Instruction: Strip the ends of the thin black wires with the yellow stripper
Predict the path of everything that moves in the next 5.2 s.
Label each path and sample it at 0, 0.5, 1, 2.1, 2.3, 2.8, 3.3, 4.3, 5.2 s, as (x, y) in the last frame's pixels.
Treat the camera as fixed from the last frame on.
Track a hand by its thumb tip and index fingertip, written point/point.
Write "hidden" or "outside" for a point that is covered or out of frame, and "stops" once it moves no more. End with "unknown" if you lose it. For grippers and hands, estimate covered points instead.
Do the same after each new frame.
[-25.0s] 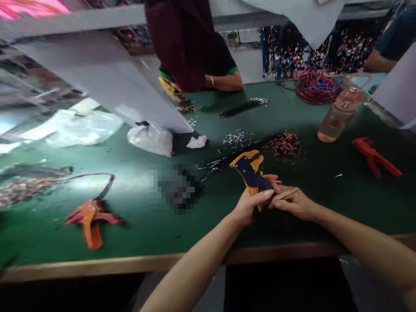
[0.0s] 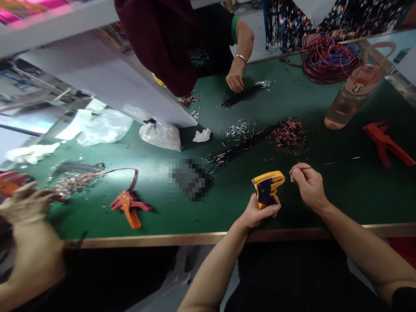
yellow and navy wire stripper: (266, 190) (253, 181) (258, 183) (255, 183) (258, 180) (268, 188) (268, 190) (253, 182) (257, 183)
thin black wire: (322, 165) (320, 167) (324, 186) (322, 194) (319, 168) (323, 165) (321, 165) (314, 175) (318, 196)
left hand: (281, 207)/(277, 207) (268, 203)/(273, 190) (277, 205)/(275, 186) (274, 193)/(269, 199) (270, 204)/(276, 192) (276, 218)/(285, 199) (279, 213)/(283, 203) (269, 207)/(275, 181) (277, 206)/(275, 184)
right hand: (291, 166)/(290, 174) (292, 165)/(291, 175) (283, 181)/(281, 188) (280, 184)/(279, 191) (296, 167)/(290, 177) (293, 167)/(290, 175) (290, 169)/(288, 177) (281, 175)/(280, 185) (278, 186)/(278, 194)

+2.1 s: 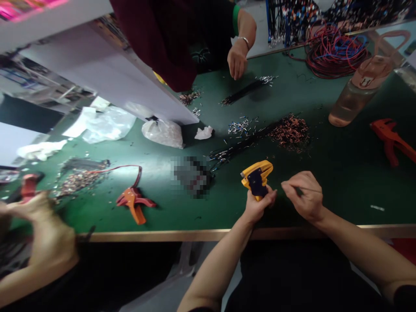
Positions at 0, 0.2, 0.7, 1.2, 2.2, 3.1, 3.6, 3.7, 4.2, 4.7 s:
yellow and navy wire stripper: (257, 181) (260, 178) (270, 186) (270, 188) (255, 181) (259, 181) (258, 183) (258, 184) (259, 179) (269, 187)
thin black wire: (326, 194) (323, 167) (327, 164) (325, 164) (317, 174) (322, 195) (321, 196) (321, 196) (330, 167) (328, 166)
left hand: (277, 192)/(271, 197) (272, 203)/(279, 191) (279, 217)/(287, 198) (281, 213)/(286, 202) (271, 206)/(277, 180) (279, 205)/(277, 182) (280, 196)/(274, 190) (279, 193)/(273, 195) (270, 204)/(278, 189) (277, 219)/(287, 199)
right hand: (283, 183)/(281, 190) (299, 166)/(293, 176) (296, 165)/(292, 174) (293, 167)/(291, 175) (284, 174)/(283, 184) (281, 185)/(281, 193) (280, 185)/(278, 194) (279, 186)/(278, 194) (296, 167)/(296, 178) (293, 166)/(295, 173)

